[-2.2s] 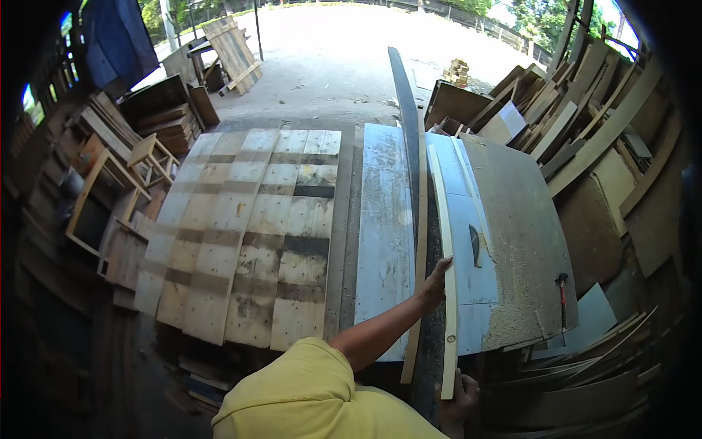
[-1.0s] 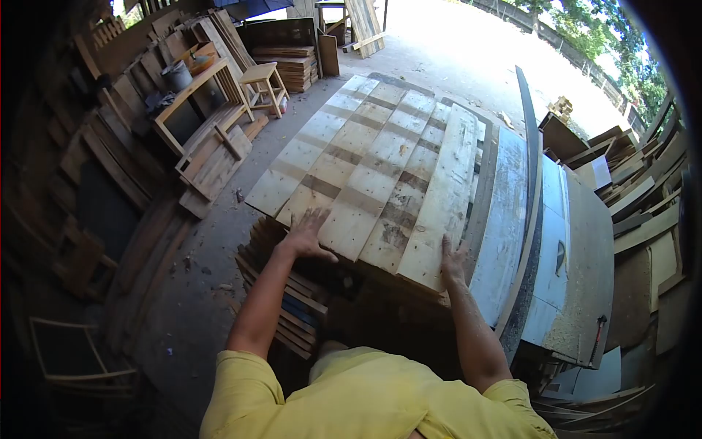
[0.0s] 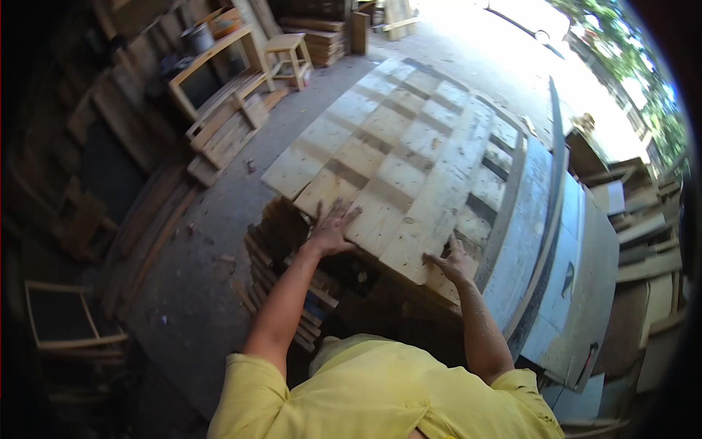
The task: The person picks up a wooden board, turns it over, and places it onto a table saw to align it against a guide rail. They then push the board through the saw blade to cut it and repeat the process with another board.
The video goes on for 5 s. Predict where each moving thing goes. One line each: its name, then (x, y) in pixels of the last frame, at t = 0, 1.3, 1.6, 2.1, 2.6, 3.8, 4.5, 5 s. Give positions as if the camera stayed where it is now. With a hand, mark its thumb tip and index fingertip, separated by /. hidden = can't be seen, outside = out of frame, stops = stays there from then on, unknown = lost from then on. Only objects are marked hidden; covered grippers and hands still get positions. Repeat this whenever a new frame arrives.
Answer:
bunch of wooden boards: (263, 280) (263, 280) (264, 293) (245, 322) (219, 344) (204, 359) (208, 354) (205, 359)
left hand: (357, 249)/(361, 207) (254, 341)/(241, 332) (240, 295)/(224, 283) (210, 325)/(200, 311) (187, 333)/(177, 332) (172, 360)/(156, 357) (173, 348)/(159, 347) (169, 360)/(156, 359)
right hand: (426, 257)/(451, 232) (404, 277)/(417, 263) (263, 327)/(265, 318) (252, 310)/(259, 287) (207, 342)/(208, 321) (208, 332)/(209, 324) (241, 295)/(243, 285) (256, 285)/(261, 270)

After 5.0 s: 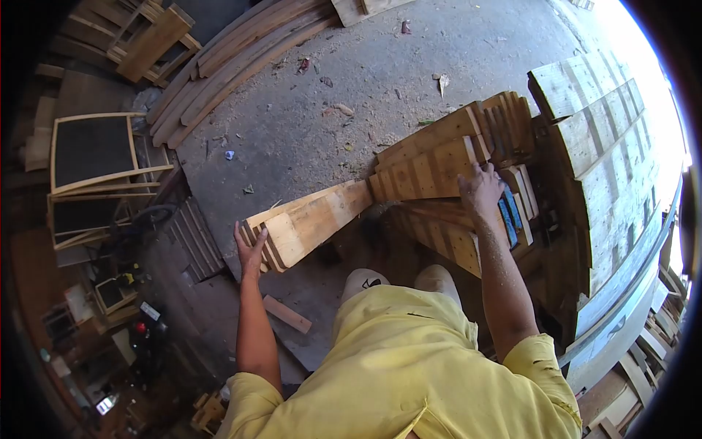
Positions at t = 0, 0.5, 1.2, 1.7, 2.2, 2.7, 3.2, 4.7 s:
bunch of wooden boards: (298, 226) (320, 219) (323, 218) (330, 215) (336, 206) (330, 210) (339, 207) (359, 205)
left hand: (266, 230)/(238, 222) (314, 214)/(270, 198) (319, 211)/(273, 196) (325, 210)/(280, 193) (315, 215)/(270, 196) (318, 209)/(270, 196) (326, 202)/(277, 191) (347, 195)/(296, 185)
right hand: (465, 178)/(480, 164) (352, 235)/(348, 220) (462, 158)/(475, 150) (362, 225)/(372, 205) (330, 241)/(340, 219) (479, 152)/(490, 132) (443, 164)/(450, 157) (486, 156)/(492, 139)

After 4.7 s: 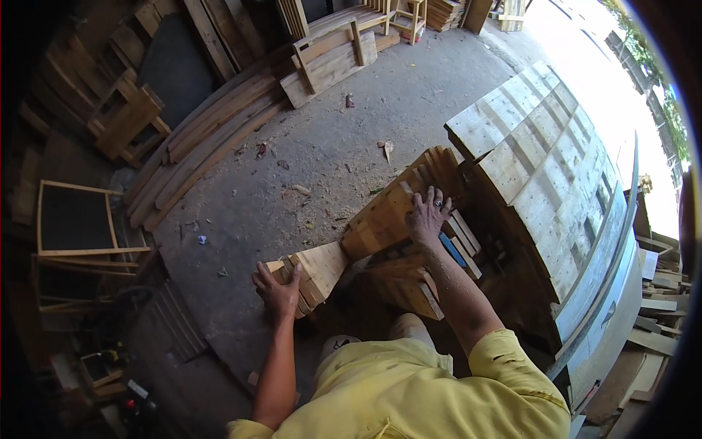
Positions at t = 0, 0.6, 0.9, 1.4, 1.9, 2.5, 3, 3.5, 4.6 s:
bunch of wooden boards: (310, 275) (316, 274) (323, 273) (329, 272) (326, 270) (321, 268) (319, 265) stops
pale wooden board with nail holes: hidden hidden hidden hidden hidden hidden hidden (356, 207) (370, 202)
pale wooden board with nail holes: hidden hidden hidden hidden hidden hidden hidden (336, 208) (346, 194)
left hand: (300, 268)/(258, 264) (312, 264)/(268, 259) (324, 261)/(278, 254) (323, 261)/(278, 253) (321, 260)/(278, 253) (300, 268)/(258, 262) stops
right hand: (417, 212)/(420, 195) (378, 236)/(386, 224) (403, 212)/(412, 187) (399, 218)/(406, 189) (339, 257)/(333, 237) (395, 196)/(410, 173) (430, 183)/(444, 164) (338, 229)/(354, 198) (348, 214)/(354, 181)

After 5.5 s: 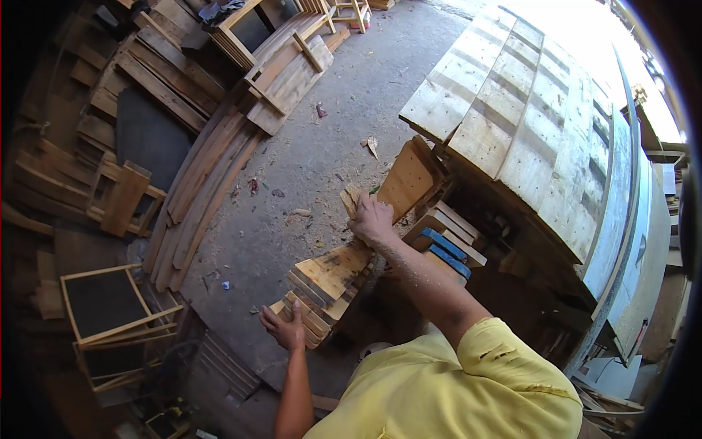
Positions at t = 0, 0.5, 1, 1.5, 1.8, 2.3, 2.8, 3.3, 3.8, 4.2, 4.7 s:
bunch of wooden boards: (321, 292) (315, 299) (315, 304) (343, 274) (368, 249) (381, 231) (381, 229) (378, 205) (388, 217) stops
pale wooden board with nail holes: (356, 202) (361, 205) (514, 88) (553, 135) (545, 134) (546, 135) (543, 140) (546, 143) (551, 159) (547, 191) (562, 207)
pale wooden board with nail holes: (348, 205) (420, 187) (489, 170) (544, 159) (536, 156) (540, 154) (541, 159) (559, 165) (569, 199) (579, 253) (579, 277)
left hand: (298, 304)/(262, 307) (300, 303)/(264, 308) (296, 305)/(260, 310) (330, 266)/(291, 278) (356, 236)/(318, 249) (381, 206)/(344, 220) (399, 203)/(357, 206) (387, 187)/(352, 199) (388, 212)/(358, 209) (512, 275)/(519, 274) (517, 275)/(508, 266)
right hand: (354, 220)/(363, 194) (376, 180)/(390, 165) (663, 195)/(653, 170) (623, 252)/(613, 240) (610, 250)/(601, 242) (608, 249)/(598, 242) (607, 246)/(595, 238) (603, 244)/(593, 238) (598, 265)/(590, 255) (538, 318)/(523, 310) (534, 348)/(532, 321)

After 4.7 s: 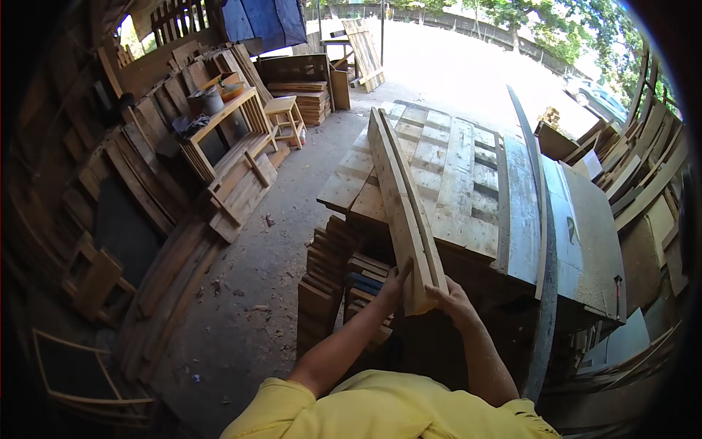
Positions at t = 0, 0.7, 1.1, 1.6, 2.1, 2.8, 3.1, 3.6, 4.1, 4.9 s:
pale wooden board with nail holes: (412, 203) (419, 217) (431, 228) (451, 246) (473, 210) (481, 217) (475, 225) (493, 246) (533, 276) (566, 327)
pale wooden board with nail holes: (396, 206) (367, 216) (364, 219) (365, 202) stops
left hand: (407, 259)/(410, 267) (347, 257)/(350, 267) (345, 259)/(341, 268) (402, 285)/(411, 298) (395, 204)/(451, 225) (409, 223)/(437, 228) (419, 228)/(437, 232) (490, 357)/(486, 336) (546, 300)/(546, 284) (560, 344)/(569, 332)
right hand: (430, 286)/(428, 280) (447, 265)/(450, 275) (458, 288)/(455, 303) (473, 290)/(462, 291) (536, 230)/(495, 228) (538, 236)/(489, 229) (521, 236)/(491, 233) (487, 299)/(497, 302) (546, 330)/(537, 342) (562, 389)/(558, 398)

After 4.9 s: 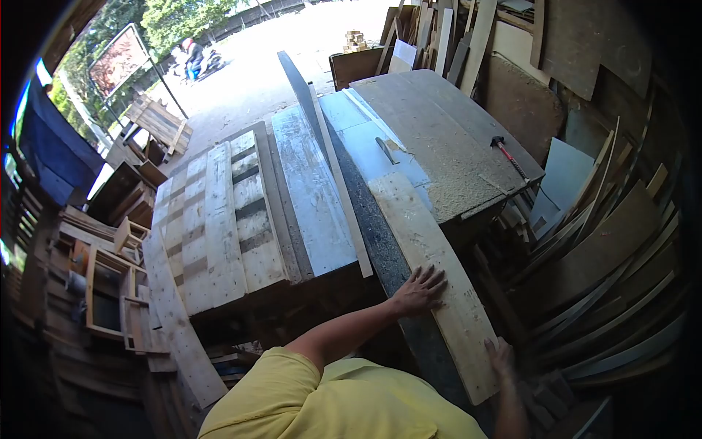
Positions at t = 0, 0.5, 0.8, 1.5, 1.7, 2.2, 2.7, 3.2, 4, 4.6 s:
pale wooden board with nail holes: (437, 274) (429, 262) (428, 259) (422, 252) (418, 249) (412, 233) (405, 220) (398, 209) (386, 194) (383, 181)
left hand: (439, 303)/(445, 278) (432, 294)/(437, 270) (430, 289)/(435, 266) (406, 255)/(405, 231) (363, 222)/(344, 206) (364, 216)/(344, 206) (361, 213)/(350, 201) (370, 219)/(364, 203) (371, 216)/(367, 204) (387, 206)/(391, 192)
right hand: (486, 341)/(494, 344) (478, 329)/(488, 334) (477, 324)/(487, 330) (471, 311)/(481, 318) (468, 306)/(478, 313) (458, 287)/(470, 295) (448, 267)/(461, 277) unknown

